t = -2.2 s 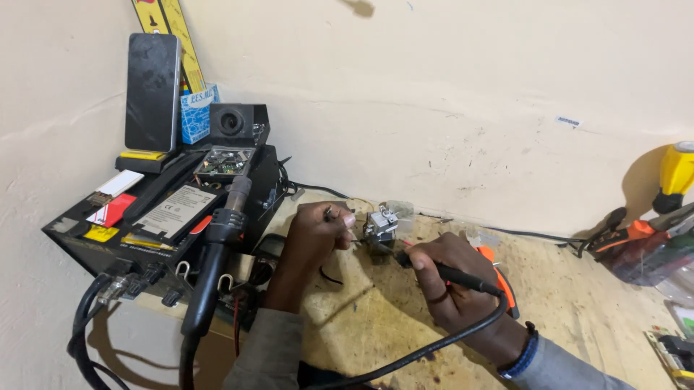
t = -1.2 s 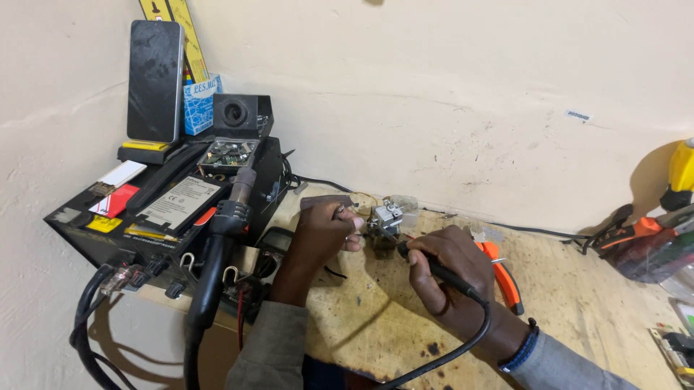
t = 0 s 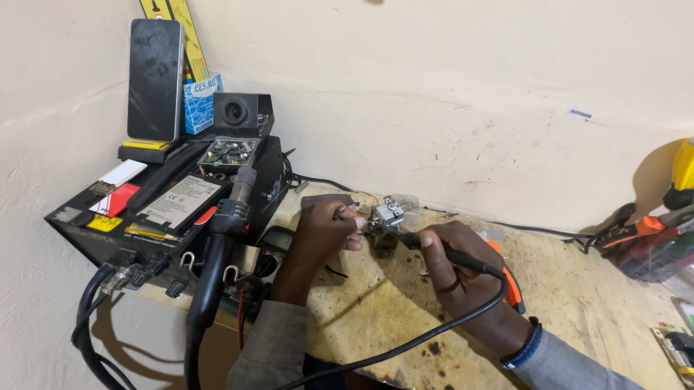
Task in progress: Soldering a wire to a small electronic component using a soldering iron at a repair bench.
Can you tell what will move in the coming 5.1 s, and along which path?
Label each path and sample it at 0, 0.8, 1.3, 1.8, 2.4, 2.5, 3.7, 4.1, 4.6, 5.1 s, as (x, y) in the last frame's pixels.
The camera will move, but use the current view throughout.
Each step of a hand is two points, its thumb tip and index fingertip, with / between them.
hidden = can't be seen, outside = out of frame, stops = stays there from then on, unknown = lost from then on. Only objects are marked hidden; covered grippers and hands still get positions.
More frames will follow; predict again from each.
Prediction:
left hand: (360, 221)/(344, 225) (363, 219)/(357, 225) (362, 220)/(354, 227) (363, 219)/(360, 224) (363, 220)/(356, 228) (364, 220)/(359, 228) (365, 225)/(362, 226) (365, 224)/(362, 226) (365, 223)/(362, 225) (364, 218)/(352, 229)
right hand: (429, 243)/(419, 238) (429, 235)/(421, 235) (426, 235)/(419, 236) (426, 234)/(417, 235) (426, 234)/(417, 233) (426, 233)/(417, 234) (431, 224)/(418, 230) (431, 224)/(417, 230) (430, 228)/(420, 230) (427, 234)/(419, 233)

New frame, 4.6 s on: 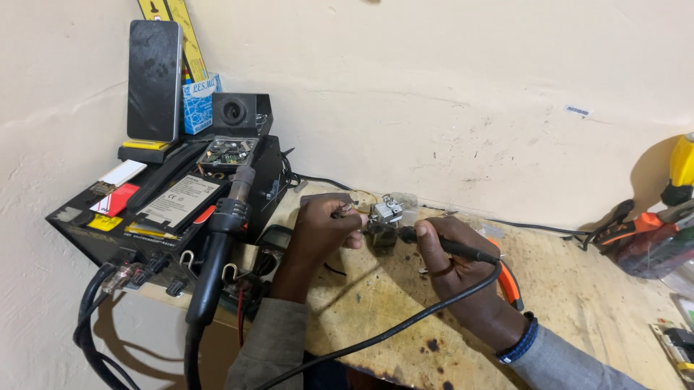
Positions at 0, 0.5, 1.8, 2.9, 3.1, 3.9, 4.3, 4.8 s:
left hand: (361, 221)/(359, 223) (360, 217)/(348, 227) (361, 215)/(358, 219) (352, 211)/(355, 217) (356, 216)/(356, 219) (359, 216)/(356, 224) (360, 216)/(357, 221) (351, 210)/(354, 209)

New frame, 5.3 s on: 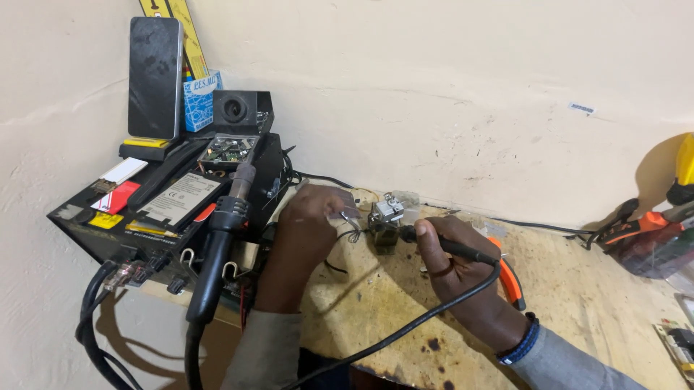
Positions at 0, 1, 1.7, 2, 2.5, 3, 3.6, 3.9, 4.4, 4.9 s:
left hand: (315, 227)/(343, 215) (327, 235)/(335, 231) (347, 212)/(350, 222) (351, 217)/(353, 224) (352, 218)/(356, 224) (350, 214)/(355, 216) (356, 216)/(358, 212) stops

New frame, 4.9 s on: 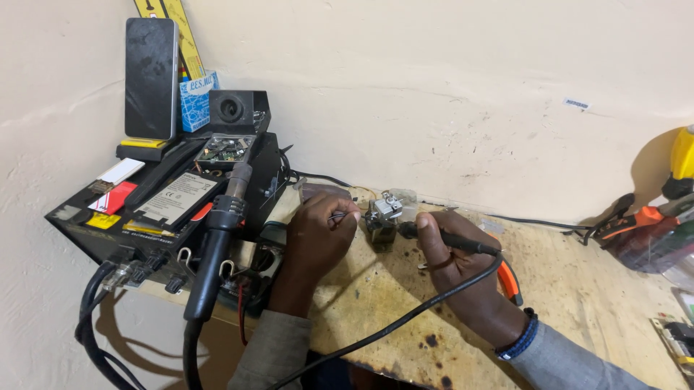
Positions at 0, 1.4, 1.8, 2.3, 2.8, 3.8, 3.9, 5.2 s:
coiled solder wire: (340, 218) (340, 218) (340, 219) (341, 219) (341, 219) (348, 232) stops
left hand: (354, 216)/(356, 212) (355, 217)/(356, 213) (354, 218)/(357, 213) (355, 218)/(360, 212) (355, 217)/(359, 214) (371, 193)/(369, 205) (372, 195)/(366, 208) (378, 199)/(389, 195)

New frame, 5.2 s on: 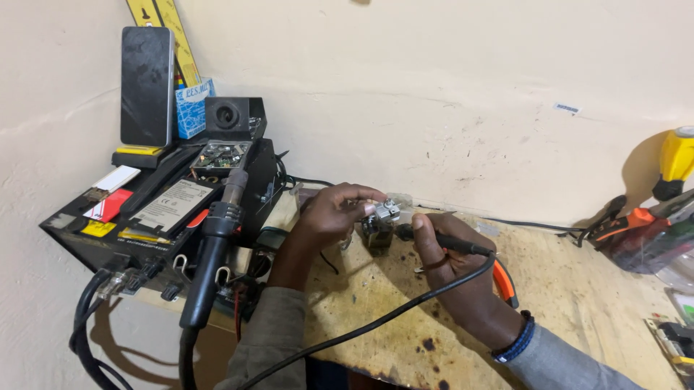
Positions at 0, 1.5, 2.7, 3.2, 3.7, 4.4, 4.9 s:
black soldering iron: (437, 239) (437, 239) (439, 242) (435, 244) (432, 245) (435, 245) (440, 194)
left hand: (376, 203)/(386, 199) (368, 211)/(386, 197) (359, 215)/(383, 193) (360, 215)/(383, 194) (366, 213)/(387, 197) (365, 215)/(387, 196) (360, 215)/(384, 194)
right hand: (418, 225)/(411, 232) (419, 223)/(410, 231) (423, 221)/(411, 223) (421, 224)/(411, 226) (415, 231)/(408, 236) (419, 231)/(410, 232) (419, 214)/(426, 186)

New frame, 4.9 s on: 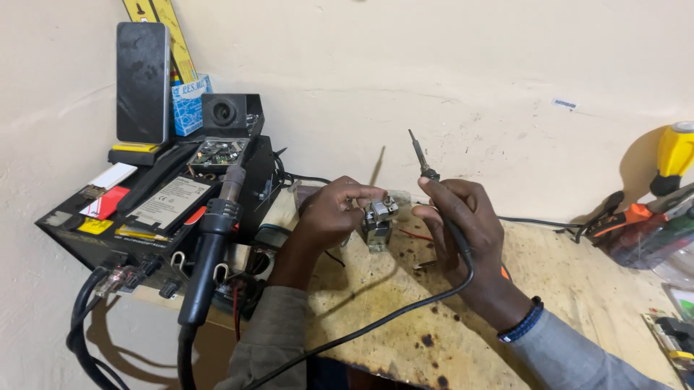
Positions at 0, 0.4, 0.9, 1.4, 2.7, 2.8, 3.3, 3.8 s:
black soldering iron: (436, 190) (412, 179) (402, 182) (402, 183) (401, 185) (399, 184) (400, 186) (414, 181)
coiled solder wire: hidden hidden hidden hidden (348, 225) (346, 228) (337, 214) hidden
left hand: (356, 212)/(381, 191) (358, 210)/(381, 190) (357, 210)/(377, 189) (359, 210)/(378, 190) (358, 185)/(361, 200) (363, 198)/(360, 205) (359, 226)/(354, 219) (366, 222)/(358, 218)
right hand: (415, 210)/(422, 182) (397, 206)/(391, 187) (387, 218)/(383, 191) (389, 214)/(384, 189) (388, 215)/(383, 193) (387, 215)/(382, 193) (389, 215)/(383, 201) (397, 205)/(390, 190)

